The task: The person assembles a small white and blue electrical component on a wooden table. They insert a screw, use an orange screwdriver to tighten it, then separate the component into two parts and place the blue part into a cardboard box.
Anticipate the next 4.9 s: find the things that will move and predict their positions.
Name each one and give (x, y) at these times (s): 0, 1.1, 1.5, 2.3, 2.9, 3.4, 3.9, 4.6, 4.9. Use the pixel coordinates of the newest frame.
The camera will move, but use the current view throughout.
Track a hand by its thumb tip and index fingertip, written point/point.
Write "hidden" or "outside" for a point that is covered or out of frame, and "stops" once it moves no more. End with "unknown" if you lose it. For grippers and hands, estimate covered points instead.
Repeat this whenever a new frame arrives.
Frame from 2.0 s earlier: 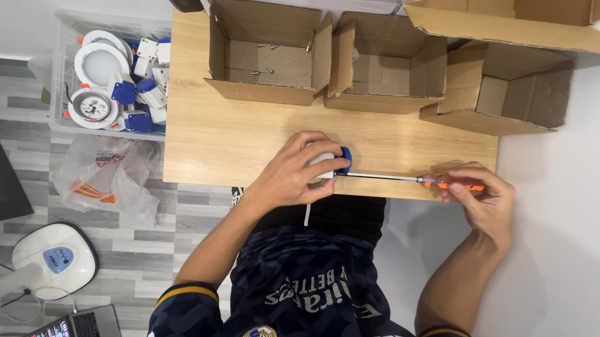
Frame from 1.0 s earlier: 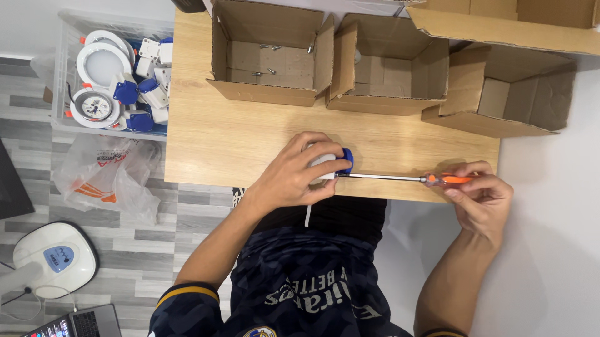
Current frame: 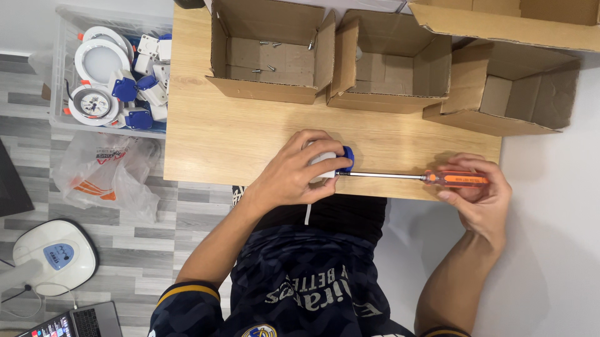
orange-handled screwdriver: (427, 177) (427, 180) (428, 179) (430, 182) (432, 185) (429, 186) (429, 185) (437, 177) (442, 170)
white socket housing: (322, 164) (323, 164) (323, 164) (323, 164) (322, 164) (323, 164) (324, 166) (335, 168) (326, 164)
small silver screw: hidden hidden hidden hidden (342, 175) (340, 176) (341, 176) (316, 129) (303, 104)
left hand: (338, 177)/(350, 167) (338, 177)/(350, 167) (337, 176)/(350, 167) (337, 175)/(348, 167) (331, 178)/(341, 176) (333, 177)/(339, 178) (340, 174)/(340, 176) (353, 167)/(348, 159) (289, 87)/(318, 69)
right hand: (441, 200)/(464, 170) (456, 191)/(457, 181) (448, 198)/(461, 168) (457, 199)/(473, 203) (460, 202)/(475, 208) (455, 203)/(471, 206) (452, 204)/(471, 202) (461, 197)/(479, 192) (471, 191)/(481, 183)

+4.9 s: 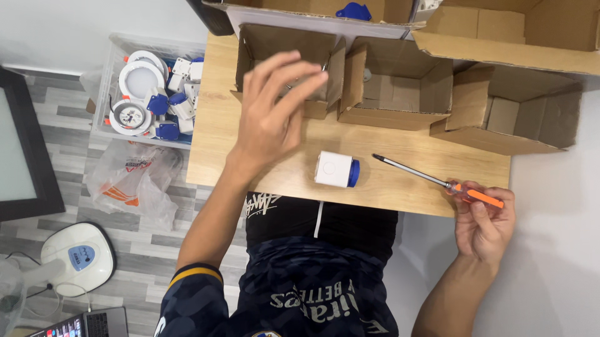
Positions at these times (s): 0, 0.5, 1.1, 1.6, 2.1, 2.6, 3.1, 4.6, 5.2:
orange-handled screwdriver: (450, 186) (450, 189) (444, 193) (440, 196) (436, 195) (433, 191) (429, 192) (431, 183) (436, 181)
small silver screw: (313, 116) (297, 83) (297, 83) (297, 83) (297, 83) (297, 83) (297, 83) hidden hidden
left hand: (302, 100)/(327, 85) (355, 196)/(355, 162) (355, 187)/(353, 174) (353, 187)/(355, 175) (350, 185)/(357, 176) (348, 185)/(356, 175) (349, 187)/(356, 176) (347, 191)/(358, 180) (346, 190)/(357, 179)
right hand: (479, 208)/(489, 200) (502, 203)/(492, 199) (493, 201)/(486, 201) (488, 200)/(481, 202) (482, 198)/(475, 200) (466, 206)/(476, 199) (466, 188)/(449, 203) (458, 189)/(452, 183) (454, 202)/(475, 180)

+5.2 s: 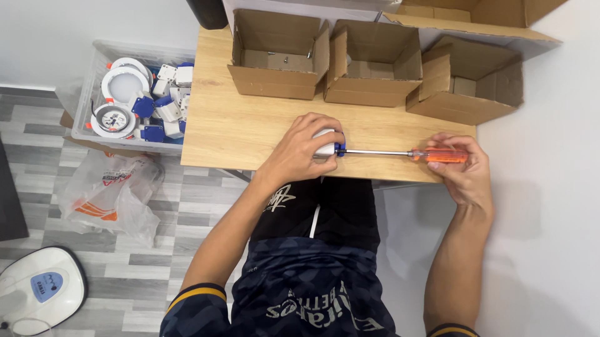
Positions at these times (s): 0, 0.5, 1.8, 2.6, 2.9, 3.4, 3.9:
right hand: (431, 170)/(447, 149) (435, 171)/(444, 162) (435, 175)/(450, 156) (435, 177)/(452, 148) (443, 162)/(449, 154) (441, 159)/(448, 139) (445, 166)/(460, 158)

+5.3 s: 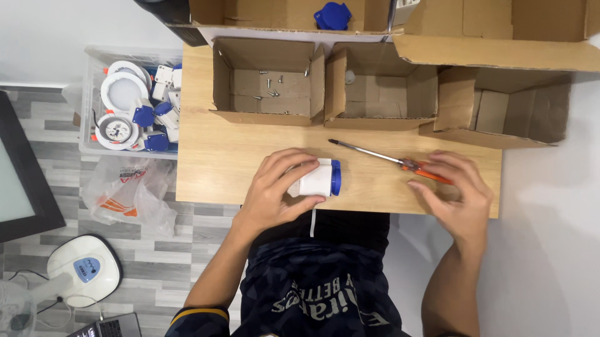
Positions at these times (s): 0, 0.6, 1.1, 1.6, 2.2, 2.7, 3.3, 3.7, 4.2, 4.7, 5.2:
orange-handled screwdriver: (403, 163) (403, 164) (403, 164) (403, 164) (403, 164) (403, 164) (403, 164) (403, 164) (403, 164) (404, 164) (414, 200)
white socket housing: (314, 178) (306, 174) (278, 152) stops
blue socket with black terminal block: (336, 178) (334, 177) (338, 178) (347, 183) (352, 182) (381, 174) (361, 160) (368, 167) (377, 178) (337, 174) (331, 180)
black square gasket: hidden hidden (337, 183) (344, 186) (348, 187) (374, 173) (512, 100) (492, 87) stops
left hand: (328, 203)/(319, 169) (323, 196)/(316, 161) (310, 171)/(313, 161) (350, 172)/(354, 168) (349, 170)/(348, 172) (388, 169)/(389, 170) (502, 162)/(528, 169) (488, 158)/(508, 155) (392, 222)/(369, 152) (360, 195)/(347, 162) (352, 188)/(344, 171)
right hand: (411, 186)/(427, 172) (331, 199)/(337, 160) (339, 203)/(350, 162) (343, 206)/(361, 166) (343, 207)/(360, 166) (354, 196)/(379, 156) (346, 193)/(363, 165) (347, 193)/(361, 163) (357, 203)/(396, 170) (400, 185)/(423, 159) (417, 213)/(419, 200)

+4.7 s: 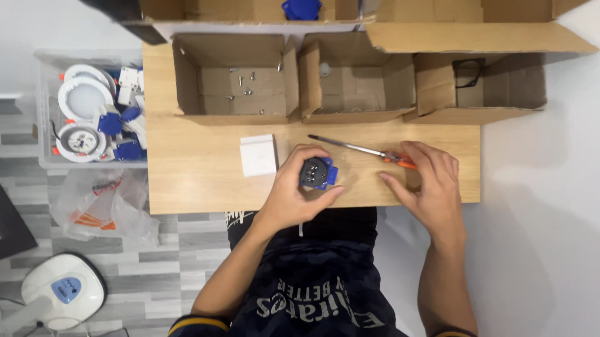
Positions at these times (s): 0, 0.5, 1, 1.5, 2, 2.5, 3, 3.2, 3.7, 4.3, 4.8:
orange-handled screwdriver: (386, 155) (398, 191) (372, 219) (371, 221) (374, 235) (378, 231) (371, 227) (370, 228) (370, 228) (373, 234) (374, 227)
blue socket with black terminal block: (319, 173) (314, 179) (314, 181) stops
left hand: (344, 193)/(329, 159) (336, 185)/(326, 168) (325, 190)/(326, 174) (325, 193)/(326, 178) (324, 197)/(326, 185) (323, 193)/(325, 182) (325, 197)/(324, 182) (331, 197)/(324, 182) (329, 198)/(324, 183) stops
right hand: (384, 178)/(405, 151) (402, 205)/(404, 191) (384, 240)/(378, 228) (386, 240)/(380, 229) (383, 256)/(377, 237) (388, 254)/(384, 237) (382, 248)/(379, 235) (383, 247)/(378, 234) (383, 248)/(378, 234) (386, 252)/(375, 234) (387, 249)/(380, 230)

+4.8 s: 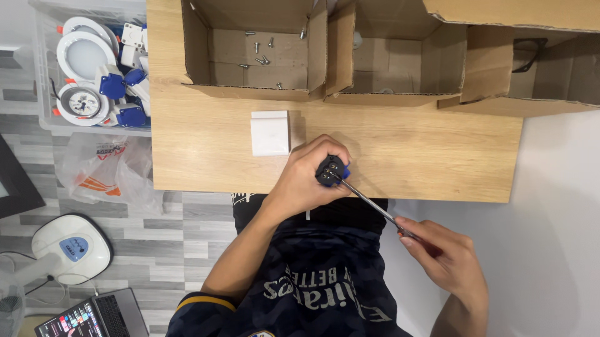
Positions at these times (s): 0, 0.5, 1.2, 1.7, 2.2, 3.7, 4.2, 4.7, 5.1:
orange-handled screwdriver: (393, 221) (394, 221) (393, 220) (386, 221) (421, 221) (453, 171) stops
blue socket with black terminal block: (332, 171) (329, 171) (330, 171) (330, 171) (330, 167) (345, 150) (359, 155) (358, 159) (359, 161)
left hand: (345, 186)/(345, 171) (347, 186)/(344, 170) (347, 183)/(345, 173) (345, 182)/(343, 172) (346, 178)/(345, 163) (343, 163)/(359, 139) (342, 168)/(361, 149) (365, 190)/(370, 140) (364, 192)/(371, 144)
right hand: (405, 245)/(400, 225) (406, 245)/(403, 229) (406, 236)/(401, 229) (399, 248)/(393, 228) (422, 243)/(424, 215) (333, 175)/(365, 135) (351, 185)/(380, 147) (353, 190)/(380, 150) (354, 188)/(379, 151)

